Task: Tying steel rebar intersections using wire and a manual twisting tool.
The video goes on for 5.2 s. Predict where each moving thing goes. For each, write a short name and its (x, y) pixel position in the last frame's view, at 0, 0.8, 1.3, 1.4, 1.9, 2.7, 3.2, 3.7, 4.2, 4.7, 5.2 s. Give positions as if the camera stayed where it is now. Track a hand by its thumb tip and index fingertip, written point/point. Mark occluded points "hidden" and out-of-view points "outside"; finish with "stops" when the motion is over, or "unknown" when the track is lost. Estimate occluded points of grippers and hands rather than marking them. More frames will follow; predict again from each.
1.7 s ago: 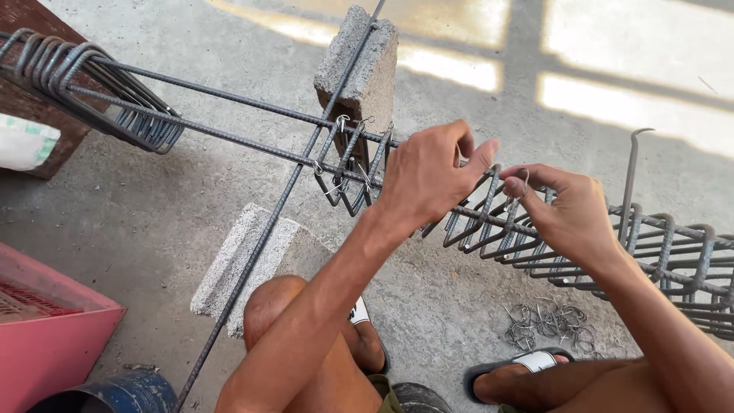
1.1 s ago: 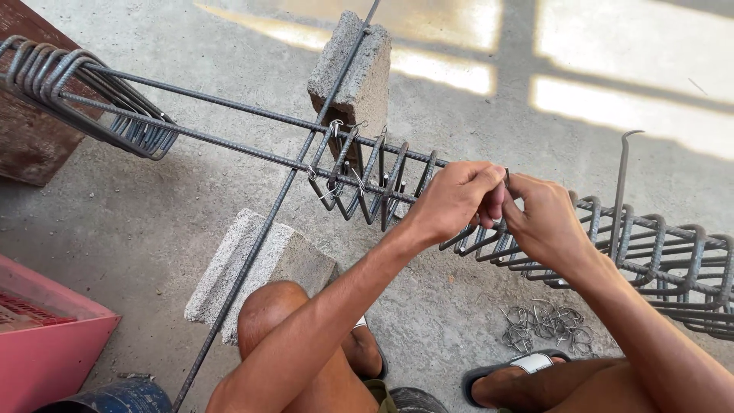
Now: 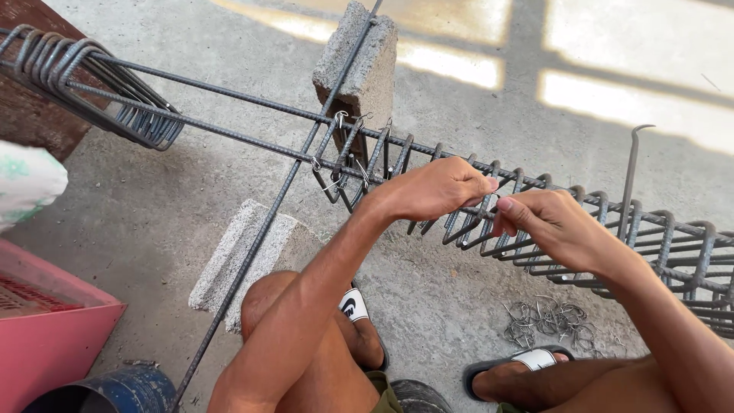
short piece of tie wire: (495, 197) (491, 236) (493, 226) (490, 227) (487, 236) (505, 226) (507, 242) (489, 207) (504, 193) (504, 185) (504, 164)
left hand: (494, 182)/(453, 207) (487, 230)/(442, 244) (489, 217)/(451, 241) (487, 215)/(451, 245) (478, 227)/(455, 253) (505, 207)/(461, 236) (487, 234)/(469, 252) (481, 196)/(461, 227) (497, 179)/(479, 207) (497, 175)/(486, 209) (488, 145)/(492, 145)
right hand: (503, 199)/(501, 240) (500, 240)/(550, 272) (500, 220)/(513, 274) (500, 222)/(520, 274) (492, 232)/(531, 271) (518, 225)/(546, 273) (518, 238)/(553, 277) (507, 215)/(520, 217) (498, 204)/(533, 183) (505, 190)/(540, 200) (534, 182)/(528, 207)

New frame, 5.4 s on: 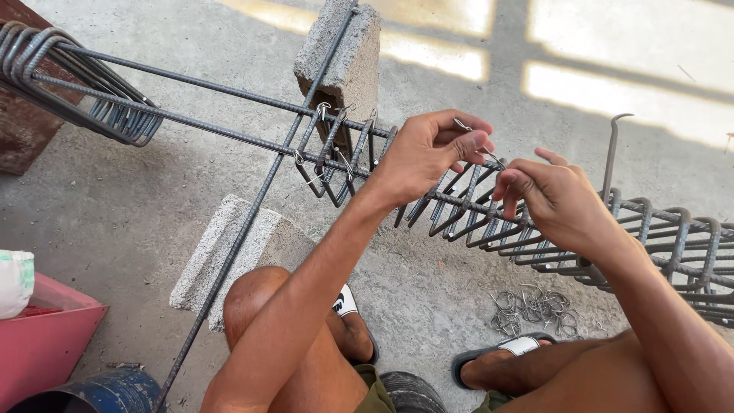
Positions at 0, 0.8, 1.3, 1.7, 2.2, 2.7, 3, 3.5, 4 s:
short piece of tie wire: (486, 150) (474, 146) (471, 157) (496, 138) (499, 134) (469, 144) (465, 151) (463, 144) (449, 146)
left hand: (482, 145)/(487, 133) (485, 140)/(470, 131) (463, 91)/(473, 122) (495, 78)/(499, 108) (489, 81)/(500, 99) (449, 84)/(461, 111) (442, 89)/(454, 117) (440, 90)/(456, 110) (420, 99)/(432, 114)
right hand: (506, 169)/(501, 201) (483, 161)/(472, 192) (483, 183)/(483, 180) (504, 174)/(503, 171) (504, 173)/(506, 170) (485, 179)/(489, 172) (476, 190)/(479, 186) (482, 176)/(487, 171) (472, 175)/(475, 175)

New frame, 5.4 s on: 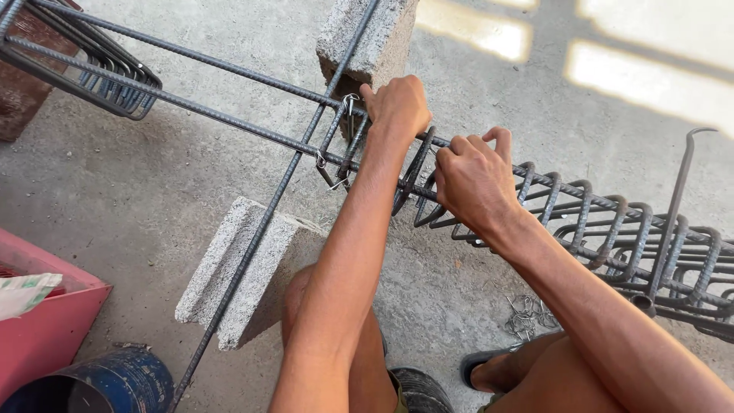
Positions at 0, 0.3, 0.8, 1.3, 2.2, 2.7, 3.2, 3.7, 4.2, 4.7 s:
short piece of tie wire: (432, 138) (430, 135) (434, 135) (432, 120) (438, 131) hidden hidden hidden hidden hidden
hooked steel twisting tool with pipe handle: (673, 215) (673, 215) (673, 215) (673, 215) (673, 215) (673, 215) (673, 215) (681, 239) (674, 232) (665, 227)
left hand: (414, 112)/(413, 107) (414, 111)/(411, 105) (420, 99)/(430, 99) (430, 123)/(431, 114) (458, 143)/(433, 126) (442, 111)/(435, 119) (436, 123)/(423, 121) (432, 141)/(424, 125) (425, 148)/(426, 136) (427, 149)/(431, 140)
right hand: (444, 163)/(448, 169) (447, 165)/(450, 174) (457, 160)/(450, 155) (453, 130)/(444, 129) (474, 131)/(465, 105) (570, 164)/(570, 151) (625, 269)/(675, 231) (620, 293)/(680, 234) (630, 296)/(684, 221) (642, 290)/(705, 226)

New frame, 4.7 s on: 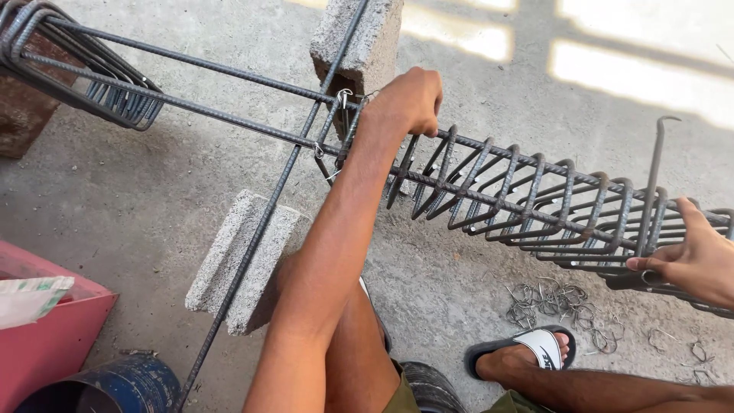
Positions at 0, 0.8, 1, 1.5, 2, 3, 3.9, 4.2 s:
hooked steel twisting tool with pipe handle: (650, 195) (659, 197) (580, 198) (455, 203) (429, 209) (405, 205) (434, 207) (434, 206)
left hand: (424, 137)/(427, 128) (427, 120)/(431, 121) (437, 114)/(433, 118) (436, 103)/(434, 110) (436, 96)/(434, 104) (438, 98)/(430, 100) (436, 118)/(426, 103) (433, 122)/(421, 120)
right hand: (635, 264)/(690, 200) (698, 264)/(675, 226) (639, 268)/(611, 241) (492, 289)/(467, 250) (443, 288)/(430, 247) (413, 280)/(412, 241) (437, 275)/(446, 268) (448, 268)/(456, 259)

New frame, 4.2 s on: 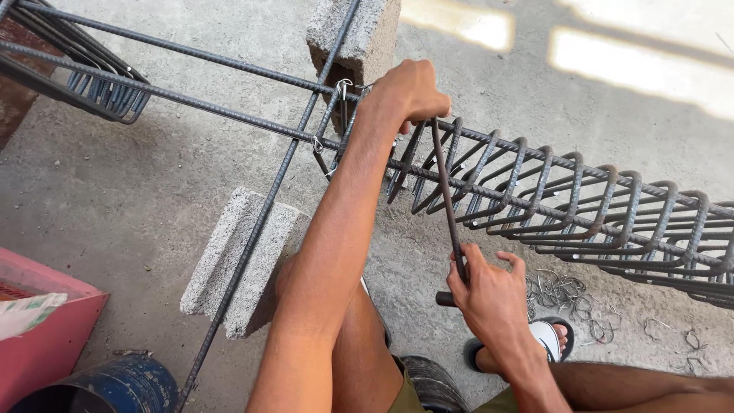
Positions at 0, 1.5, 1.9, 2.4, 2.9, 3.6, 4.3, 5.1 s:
hooked steel twisting tool with pipe handle: (447, 206) (448, 216) (456, 220) (458, 218) (452, 215) (465, 223) (454, 239) (455, 254)
left hand: (435, 116)/(423, 114) (435, 94)/(427, 99) (432, 96)/(426, 104) (429, 96)/(425, 105) (425, 98)/(419, 100) (436, 110)/(428, 109) (433, 154)/(417, 116) (435, 136)/(424, 114)
right hand: (453, 266)/(460, 257) (440, 291)/(445, 277) (469, 291)/(468, 278) (483, 290)/(487, 277) (477, 288)/(482, 274) (482, 283)/(460, 263) (461, 304)/(448, 278) (460, 322)/(451, 299)

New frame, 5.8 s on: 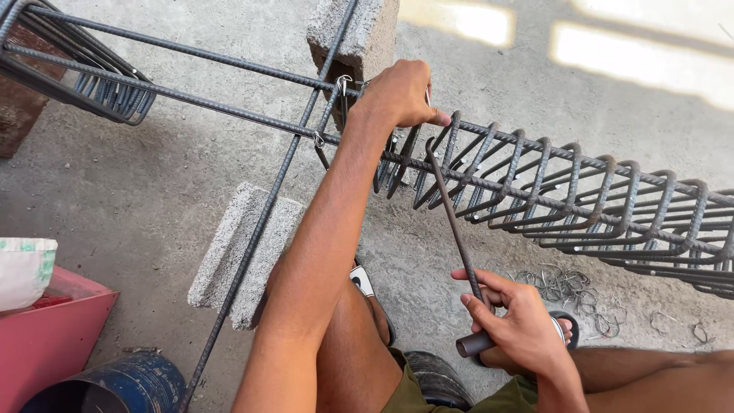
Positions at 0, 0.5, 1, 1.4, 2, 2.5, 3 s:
short piece of tie wire: (429, 101) (423, 117) (426, 115) (429, 117) (422, 120) (426, 119) (426, 113)
hooked steel twisting tool with pipe handle: (458, 235) (456, 219) (468, 212) (472, 210) (456, 219) (453, 215) (454, 224)
left hand: (450, 123)/(419, 111) (431, 99)/(420, 102) (430, 99)/(408, 105) (429, 95)/(412, 100) (428, 103)/(415, 106) (437, 115)/(421, 108) (438, 142)/(418, 108)
right hand: (466, 303)/(452, 278) (465, 274)/(450, 250) (487, 273)/(469, 247) (507, 273)/(495, 253) (471, 283)/(457, 256) (459, 280)/(451, 255) (470, 285)/(460, 262)

